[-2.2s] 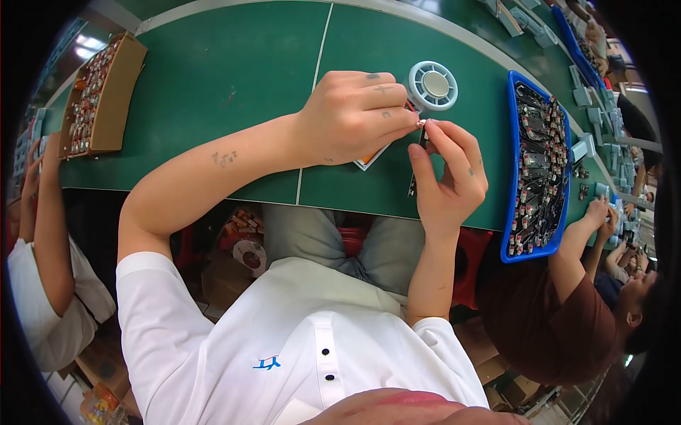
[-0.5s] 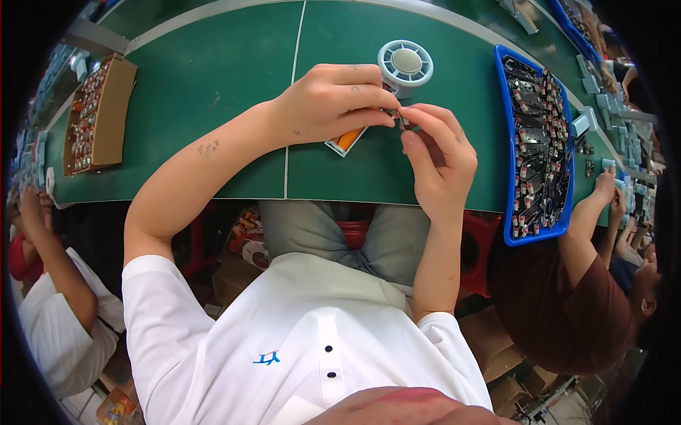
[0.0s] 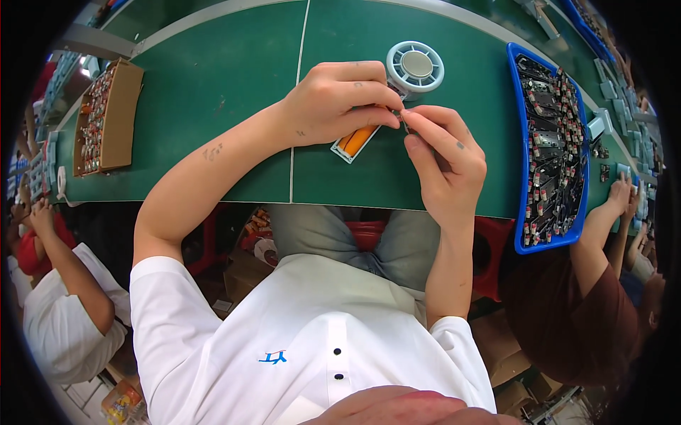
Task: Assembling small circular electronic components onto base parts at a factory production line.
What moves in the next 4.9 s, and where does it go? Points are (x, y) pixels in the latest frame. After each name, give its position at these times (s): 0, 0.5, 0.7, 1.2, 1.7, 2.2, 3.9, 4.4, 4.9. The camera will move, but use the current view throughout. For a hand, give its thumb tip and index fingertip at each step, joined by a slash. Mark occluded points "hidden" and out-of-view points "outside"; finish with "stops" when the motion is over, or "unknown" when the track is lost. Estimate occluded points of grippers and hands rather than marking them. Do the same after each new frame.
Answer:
light blue handheld fan with orange battery: (392, 98) (392, 98) (392, 98) (392, 98) (395, 99) (397, 100) (403, 107) (400, 104) (409, 109)
narrow black circuit board: (408, 127) (421, 125) (426, 125) (432, 125) (405, 115) (407, 112) hidden (411, 115) (422, 128)
left hand: (393, 121)/(399, 111) (387, 107)/(398, 88) (384, 101)/(396, 90) (372, 96)/(384, 91) (373, 92)/(382, 86) (377, 103)/(394, 94) (368, 95)/(386, 92) (356, 101)/(384, 97) (373, 112)/(406, 56)
right hand: (405, 142)/(401, 122) (410, 130)/(413, 107) (411, 126)/(414, 105) (412, 125)/(412, 106) (393, 135)/(391, 121) (400, 134)/(398, 119) unknown

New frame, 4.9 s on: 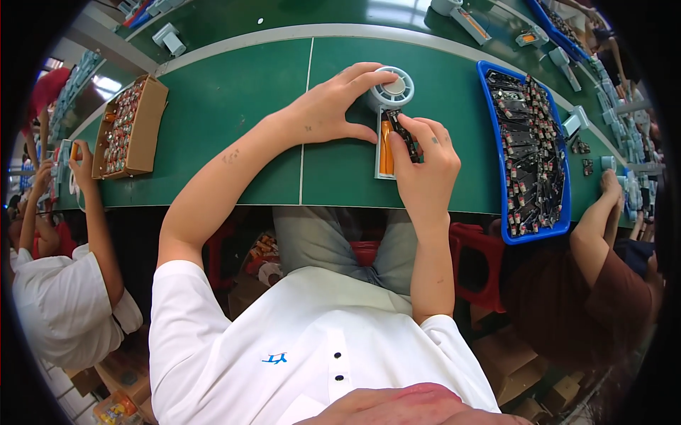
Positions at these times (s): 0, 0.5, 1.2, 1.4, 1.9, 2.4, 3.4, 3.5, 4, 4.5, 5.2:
light blue handheld fan with orange battery: (389, 117) (375, 111) (324, 31) (291, 24) outside (428, 7) stops
narrow black circuit board: (404, 136) (379, 134) (352, 62) (364, 54) (398, 33) (435, 14) stops
light blue handheld fan with orange battery: (531, 37) (531, 37) (531, 37) (531, 37) (531, 37) (449, 23) (328, 37) (365, 58) (389, 92) stops
left hand: (366, 132)/(390, 82) (379, 135)/(386, 83) (379, 105)/(368, 87) (369, 80)/(364, 75) (346, 64)/(336, 69) (336, 64)/(323, 77) (323, 49)/(325, 43) (335, 55)/(342, 42) (373, 102)/(388, 95) (367, 86)/(378, 77) (377, 101)/(378, 93)
right hand: (393, 141)/(399, 123) (389, 142)/(393, 124) (379, 43)/(380, 42) (365, 34)/(367, 36) (361, 2)/(374, 6) (488, 9)/(498, 3) (352, 50)/(356, 71) (385, 79)/(383, 99) (512, 95)/(513, 93) (534, 82)/(536, 81) (412, 76)/(405, 76)

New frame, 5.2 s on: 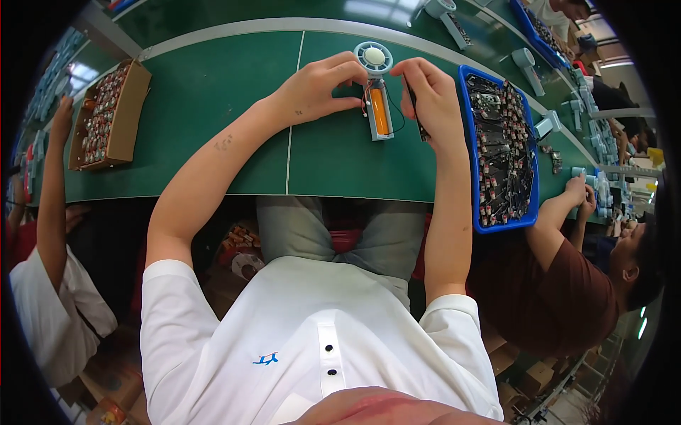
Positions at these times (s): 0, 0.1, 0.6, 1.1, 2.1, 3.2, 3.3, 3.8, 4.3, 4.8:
narrow black circuit board: (416, 110) (407, 111) (394, 120) (408, 108) (416, 119) (401, 129) stops
left hand: (364, 97)/(365, 89) (361, 99)/(362, 93) (353, 107)/(356, 105) (358, 118)/(365, 99) (381, 115)/(387, 112) (383, 126)/(384, 124) stops
right hand: (400, 76)/(394, 76) (382, 91)/(379, 90) (370, 117)/(373, 115) (386, 103)/(387, 106) (402, 126)/(414, 109) (388, 140)/(400, 129) (387, 141)/(399, 129) (384, 144)/(398, 131) (385, 150)/(400, 131) (390, 149)/(402, 130)

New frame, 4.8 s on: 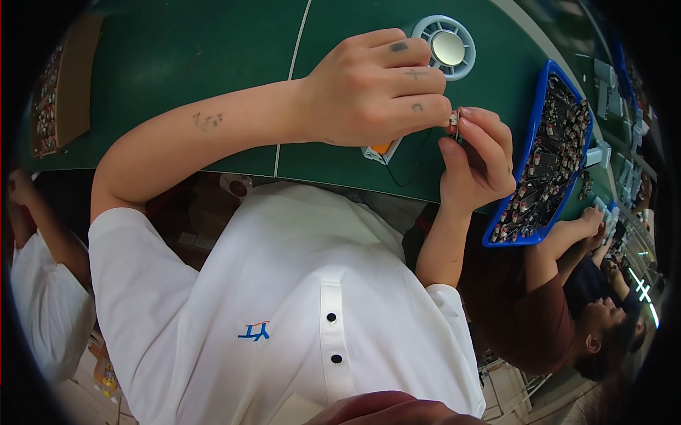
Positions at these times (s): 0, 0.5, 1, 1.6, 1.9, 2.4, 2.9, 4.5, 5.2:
narrow black circuit board: (456, 126) (462, 128) (460, 139) (447, 134) (460, 115) (452, 108) (439, 121) (423, 130) (425, 136)
left hand: (429, 103)/(430, 107) (448, 99)/(443, 102) (452, 104)/(448, 102) (418, 94)/(434, 94) (351, 63)/(379, 67) (356, 73)/(372, 86) (397, 95)/(409, 96) (399, 114)/(404, 114) (400, 111)/(406, 99)
right hand: (428, 136)/(454, 127) (435, 138)/(461, 124) (445, 146)/(465, 125) (438, 128)/(455, 107) (453, 111)/(467, 95) (445, 105)/(457, 89) (427, 126)/(446, 112) (403, 136)/(427, 125) (403, 136)/(421, 124)

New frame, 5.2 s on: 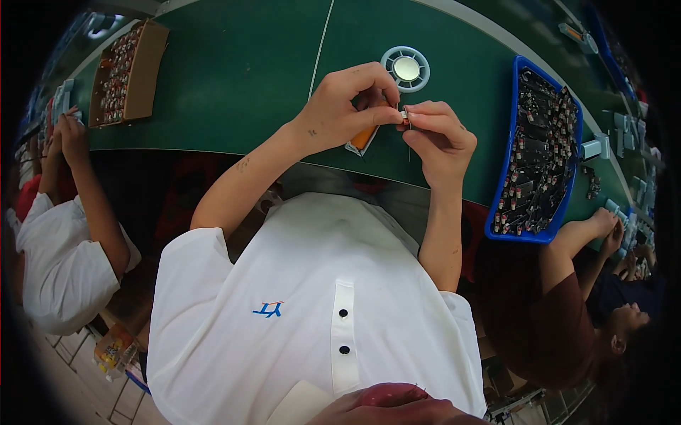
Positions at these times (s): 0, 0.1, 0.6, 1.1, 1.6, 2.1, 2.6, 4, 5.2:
narrow black circuit board: (408, 127) (414, 121) (426, 113) (428, 113) (425, 116) (426, 119) (431, 126) (424, 117) (419, 131)
left hand: (387, 112)/(389, 101) (384, 103)/(382, 89) (379, 111)/(383, 100) (391, 107)/(401, 99) (393, 106)/(402, 103) (391, 103)/(401, 101) (398, 108)/(404, 105) (369, 98)/(376, 91) (369, 93)/(374, 84)
right hand: (392, 132)/(401, 116) (399, 123)/(411, 106) (413, 115)/(415, 105) (401, 113)/(404, 104) (411, 127)/(420, 106) (407, 127)/(415, 108) (408, 128)/(412, 107) (398, 120)/(402, 103) (390, 120)/(396, 105)

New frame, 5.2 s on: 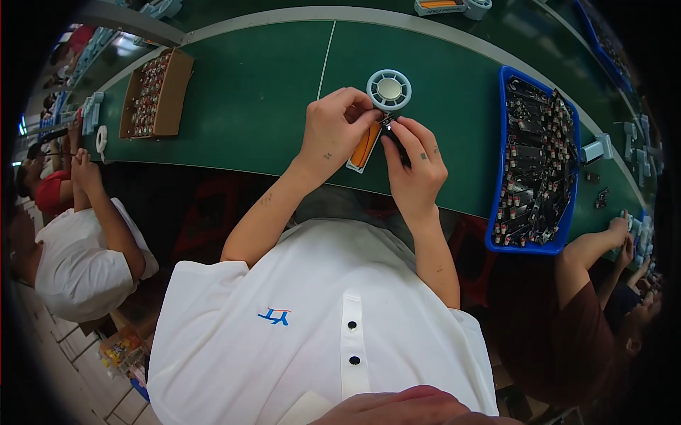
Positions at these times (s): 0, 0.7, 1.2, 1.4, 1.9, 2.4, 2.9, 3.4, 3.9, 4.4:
light blue handheld fan with orange battery: (378, 118) (376, 120) (370, 120) (365, 113) (365, 94) outside outside outside stops
narrow black circuit board: (396, 140) (390, 147) (368, 134) (358, 125) (370, 102) outside outside outside stops
light blue handheld fan with orange battery: (455, 6) (455, 6) (455, 6) (455, 6) (455, 6) (455, 6) (534, 38) (428, 84) stops
left hand: (368, 117)/(372, 108) (359, 131)/(374, 118) (369, 151)/(371, 134) (365, 156)/(364, 137) (378, 156)/(375, 118) (353, 23)/(354, 29) outside (382, 26)/(389, 18) (395, 65)/(408, 55) (430, 115)/(457, 85)
right hand: (388, 141)/(391, 126) (388, 142)/(392, 127) (384, 135)/(388, 122) (385, 136)/(388, 122) (378, 129)/(387, 118) (425, 37)/(435, 28) (501, 39)/(510, 39) (402, 139)/(397, 115) (521, 127)/(523, 121) (448, 116)/(447, 103)

